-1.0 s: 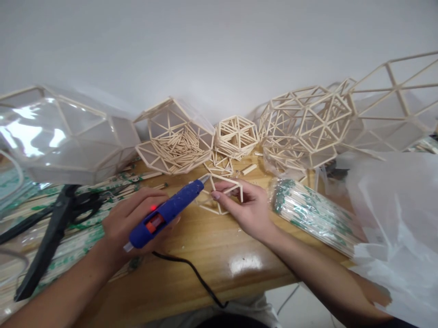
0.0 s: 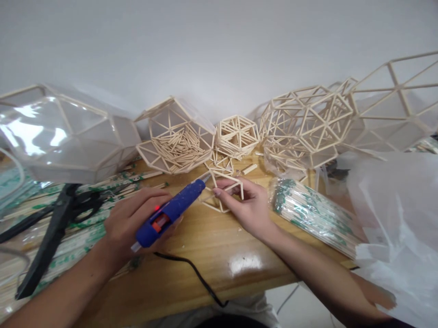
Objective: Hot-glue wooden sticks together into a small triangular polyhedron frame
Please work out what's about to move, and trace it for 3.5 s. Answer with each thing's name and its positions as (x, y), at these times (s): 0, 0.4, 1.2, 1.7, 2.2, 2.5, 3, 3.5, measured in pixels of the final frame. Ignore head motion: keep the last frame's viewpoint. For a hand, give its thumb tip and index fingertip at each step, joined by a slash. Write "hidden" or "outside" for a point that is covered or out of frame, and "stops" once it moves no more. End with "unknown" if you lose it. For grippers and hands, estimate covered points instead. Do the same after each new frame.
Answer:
blue hot glue gun: (171, 212) (176, 212) (162, 201) (159, 189) (158, 182) (158, 182) (162, 186) (158, 182)
left hand: (173, 211)/(173, 206) (178, 211)/(178, 205) (169, 205)/(168, 200) (166, 197)/(168, 201) (162, 189)/(169, 202) (163, 190)/(169, 203) (164, 195)/(172, 204) (163, 190)/(169, 201)

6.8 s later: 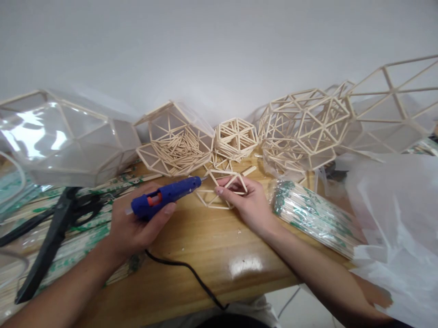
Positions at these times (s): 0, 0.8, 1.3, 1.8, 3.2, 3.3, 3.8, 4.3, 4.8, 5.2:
blue hot glue gun: hidden (180, 214) (178, 212) (175, 210) (158, 195) (155, 188) (156, 195) (159, 200) stops
small hexagonal wooden stick frame: (221, 190) (220, 191) (221, 192) (221, 191) (218, 192) (216, 197) (212, 208) stops
right hand: (211, 192)/(216, 187) (212, 191)/(213, 191) (213, 191)/(213, 191) (213, 191)/(214, 190) (210, 195)/(214, 191) (212, 198)/(213, 193) (211, 207)/(213, 200) (212, 206)/(213, 199) (212, 205)/(214, 199) (214, 203)/(215, 197)

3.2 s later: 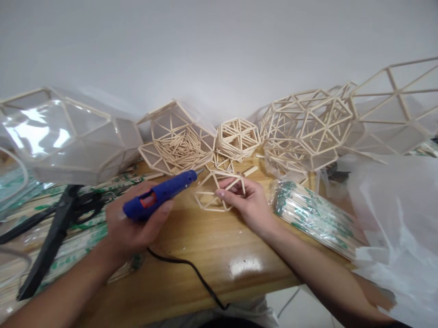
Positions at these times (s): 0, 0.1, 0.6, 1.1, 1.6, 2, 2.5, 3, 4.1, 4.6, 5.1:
blue hot glue gun: (160, 194) (156, 187) (158, 194) (161, 198) (163, 202) (161, 201) (162, 202) (163, 202) (160, 202) (162, 199) (151, 182)
small hexagonal wooden stick frame: (220, 191) (218, 196) (214, 207) (214, 207) (215, 207) (216, 205) (215, 204) (216, 204) (218, 206) (217, 204) (217, 194)
left hand: (168, 201)/(167, 199) (164, 197)/(167, 198) (166, 203)/(170, 199) (170, 206)/(170, 199) (169, 209)/(170, 200) (169, 208)/(169, 198) (170, 209)/(170, 201) (171, 209)/(171, 200) (169, 209)/(169, 200) (170, 206)/(170, 200) (160, 189)/(162, 189)
right hand: (212, 194)/(216, 190) (214, 197)/(215, 192) (213, 206)/(214, 199) (214, 205)/(215, 199) (214, 204)/(215, 198) (216, 202)/(217, 196) (215, 202)/(216, 196) (216, 202)/(217, 196) (217, 202)/(217, 195) (217, 203)/(218, 195) (214, 198)/(215, 187)

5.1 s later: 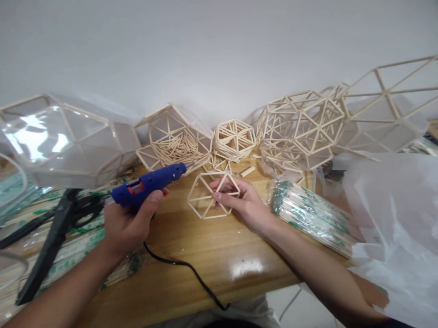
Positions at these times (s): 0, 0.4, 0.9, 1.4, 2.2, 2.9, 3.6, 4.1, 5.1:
blue hot glue gun: (149, 184) (164, 205) (177, 216) (176, 220) (154, 194) (157, 195) (157, 195) (157, 194) (160, 191)
small hexagonal wooden stick frame: (214, 195) (216, 197) (216, 197) (217, 196) (214, 204) (216, 202) (215, 205) stops
left hand: (158, 191)/(160, 191) (170, 211)/(171, 206) (175, 217)/(180, 208) (175, 223)/(178, 211) (162, 199)/(161, 198) (163, 202)/(162, 207) (163, 204)/(168, 201) (162, 204)/(169, 207) (165, 201)/(171, 209)
right hand: (211, 199)/(212, 188) (206, 196)/(215, 192) (208, 196)/(212, 193) (209, 195)/(212, 193) (206, 204)/(212, 199) (210, 201)/(214, 198) (209, 206)/(213, 200) (208, 210)/(212, 203) (207, 209)/(212, 203)

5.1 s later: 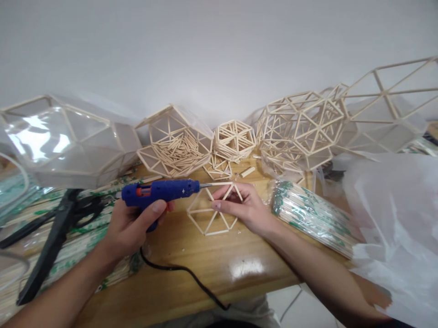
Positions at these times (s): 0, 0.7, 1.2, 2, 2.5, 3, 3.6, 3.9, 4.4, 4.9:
blue hot glue gun: (161, 191) (161, 195) (160, 199) (158, 200) (157, 202) (159, 201) (156, 197) (153, 193) (163, 201) (163, 202)
small hexagonal wooden stick frame: (216, 208) (213, 211) (212, 213) (212, 216) (212, 217) (212, 217) (214, 206) (214, 204) (214, 201) (216, 201)
left hand: (166, 201)/(172, 209) (166, 206)/(173, 201) (167, 210)/(171, 203) (165, 211)/(168, 201) (167, 210)/(169, 205) (166, 210)/(168, 203) (163, 207)/(167, 202) (160, 202)/(164, 198) (169, 209)/(165, 211) (169, 210)/(166, 208)
right hand: (208, 209)/(213, 203) (211, 209)/(214, 203) (212, 209)/(215, 206) (212, 211)/(213, 207) (212, 212)/(213, 207) (212, 212)/(212, 207) (208, 204)/(209, 199) (202, 210)/(211, 192) (203, 204)/(207, 197) (204, 201)/(206, 198)

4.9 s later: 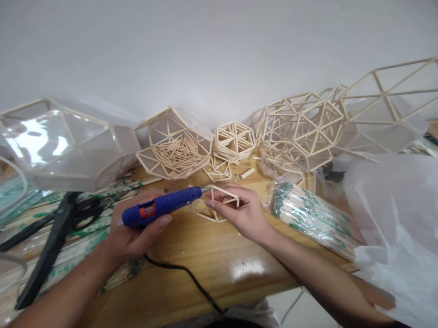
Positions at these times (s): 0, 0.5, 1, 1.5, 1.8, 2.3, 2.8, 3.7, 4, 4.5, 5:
blue hot glue gun: (162, 205) (166, 209) (168, 214) (162, 197) stops
small hexagonal wooden stick frame: (215, 203) (215, 204) (214, 205) (212, 217) (212, 219) stops
left hand: (168, 213)/(166, 211) (170, 215)/(173, 212) (172, 219)/(175, 213) (166, 207)/(173, 211) (165, 209)/(173, 210) (165, 210)/(173, 211) (167, 210)/(174, 211) (167, 211)/(173, 211) (167, 209)/(174, 207) (167, 211)/(174, 209) (167, 210)/(173, 211)
right hand: (203, 204)/(206, 200) (205, 201)/(206, 199) (203, 204)/(206, 203) (206, 220)/(206, 209) (209, 221)/(207, 211) stops

